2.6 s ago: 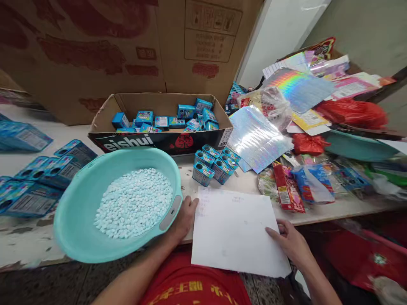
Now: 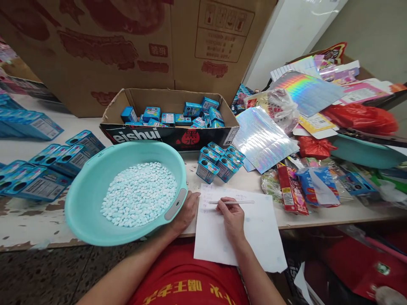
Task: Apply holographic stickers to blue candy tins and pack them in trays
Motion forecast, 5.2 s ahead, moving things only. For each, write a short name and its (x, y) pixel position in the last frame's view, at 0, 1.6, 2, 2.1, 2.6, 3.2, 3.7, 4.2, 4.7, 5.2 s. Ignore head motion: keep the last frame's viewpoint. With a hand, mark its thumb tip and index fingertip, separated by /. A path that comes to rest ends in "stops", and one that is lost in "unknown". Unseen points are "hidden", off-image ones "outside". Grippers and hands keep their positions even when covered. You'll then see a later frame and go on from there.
white paper sheet with handwriting: hidden (239, 226) (240, 223) (240, 223) (241, 223) (239, 221) (239, 219) stops
slim white pen: (232, 202) (237, 202) (237, 201) (237, 202) (239, 205) (241, 204) (234, 215) (238, 213) (233, 216) (231, 217)
right hand: (219, 200)/(221, 199) (225, 195)/(222, 197) (224, 195)/(222, 196) (224, 195)/(222, 196) (225, 197)/(222, 198) (226, 196)/(224, 195) (217, 207)/(219, 210) (218, 205)/(220, 208) (215, 208)/(217, 212) (214, 208)/(215, 213)

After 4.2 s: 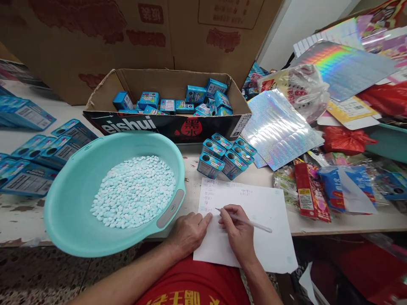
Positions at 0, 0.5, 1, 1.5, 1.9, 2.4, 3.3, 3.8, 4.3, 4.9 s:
slim white pen: (244, 220) (239, 222) (236, 223) (236, 222) (236, 223) (236, 222) (236, 221) (235, 222) (233, 222) (240, 222)
right hand: (221, 209)/(223, 212) (218, 211)/(219, 216) (216, 212)/(218, 217) (217, 212)/(217, 217) (216, 212)/(217, 216) (216, 212)/(217, 216) (215, 211)/(217, 216) (214, 212)/(216, 217) (214, 213)/(215, 218) (218, 211)/(220, 217)

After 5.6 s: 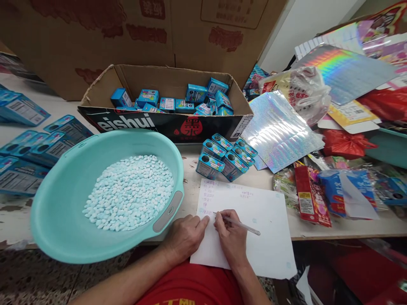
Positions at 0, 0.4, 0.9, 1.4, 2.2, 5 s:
white paper sheet with handwriting: (244, 227) (244, 229) (245, 232) (245, 232) (247, 231) (271, 128)
slim white pen: (237, 223) (252, 218) (252, 233) (246, 238) (232, 241) (255, 173)
left hand: (200, 225)/(207, 218) (200, 226)/(203, 220) (205, 235)/(205, 235) (208, 234)/(205, 236) (213, 239)/(212, 244) (205, 226)/(208, 227)
right hand: (217, 212)/(219, 218) (228, 209)/(230, 210) (228, 224)/(226, 225) (222, 231)/(222, 234) (233, 259)/(237, 244) (257, 178)/(259, 172)

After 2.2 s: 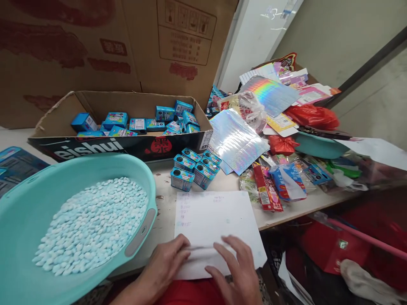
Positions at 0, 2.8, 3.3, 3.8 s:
white paper sheet with handwriting: (218, 232) (229, 141) stops
slim white pen: (207, 247) (223, 179) stops
left hand: (191, 249)/(191, 256) (183, 239)/(186, 239) (100, 232)/(114, 226) (135, 198)/(133, 190)
right hand: (209, 264)/(212, 248) (225, 183)/(227, 178) unknown

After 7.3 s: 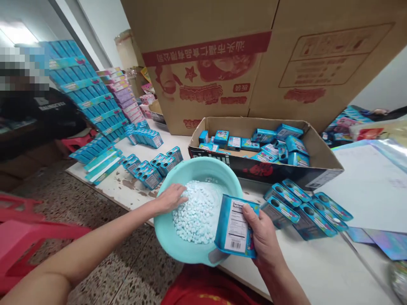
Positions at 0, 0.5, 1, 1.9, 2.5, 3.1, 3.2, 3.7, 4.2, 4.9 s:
blue candy tin: (237, 226) (235, 210) (240, 205) (215, 202) (218, 203) (219, 203) (222, 201) (227, 195) (229, 197) (209, 205)
right hand: (241, 202)/(239, 209) (240, 192)/(238, 198) (240, 196)/(243, 193) (209, 205)/(213, 196) (212, 206)/(216, 197) (213, 206)/(218, 197) (220, 205)/(225, 196) (224, 196)/(231, 189) (223, 196)/(232, 190) (207, 208)/(210, 199)

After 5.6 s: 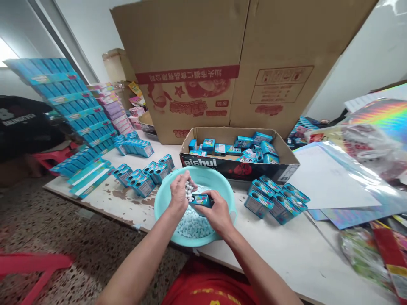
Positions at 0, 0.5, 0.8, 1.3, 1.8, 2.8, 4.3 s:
teal plastic basin of candies: (195, 206) (195, 206) (195, 206) (195, 206) (195, 207) (200, 199) hidden
blue candy tin: (201, 201) (202, 207) (204, 209) (209, 204) (276, 229) hidden hidden
handful of pale blue candies: (189, 191) (193, 201) (194, 202) hidden hidden hidden hidden
left hand: (189, 171)/(188, 178) (196, 177)/(193, 182) (198, 175)/(193, 182) (188, 175)/(185, 179) (187, 208)/(185, 212) (157, 213)/(159, 206) (125, 147)/(122, 143)
right hand: (196, 205)/(199, 197) (198, 210)/(201, 202) (199, 211)/(203, 202) (204, 205)/(210, 194) (275, 235)/(278, 220) unknown

